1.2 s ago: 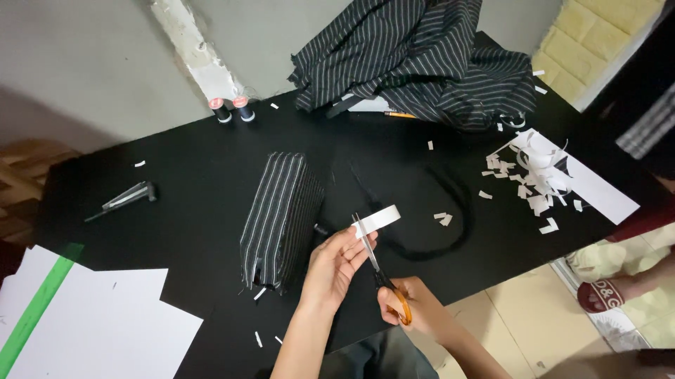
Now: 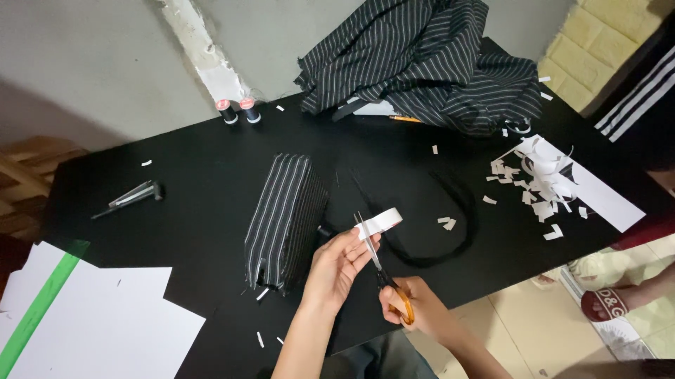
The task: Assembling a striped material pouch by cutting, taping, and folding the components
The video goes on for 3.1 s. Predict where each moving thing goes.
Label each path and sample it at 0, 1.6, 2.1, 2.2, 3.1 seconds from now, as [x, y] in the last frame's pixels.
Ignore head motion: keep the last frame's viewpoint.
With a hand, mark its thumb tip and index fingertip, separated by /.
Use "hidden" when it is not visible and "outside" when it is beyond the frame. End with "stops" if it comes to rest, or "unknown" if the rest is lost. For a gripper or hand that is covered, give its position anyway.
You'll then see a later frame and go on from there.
orange-handled scissors: [382, 276] [445, 298] [448, 211] [443, 219] [443, 219]
small white piece of tape: hidden [359, 217] [362, 219] [361, 221] [247, 318]
left hand: [357, 230]/[366, 229] [355, 218]/[356, 219] [357, 222]/[360, 221] [355, 225]/[358, 223] [217, 339]/[242, 321]
right hand: [377, 285]/[392, 312] [448, 309]/[447, 322] [445, 227]/[465, 205] [419, 228]/[421, 196] [277, 312]/[264, 300]

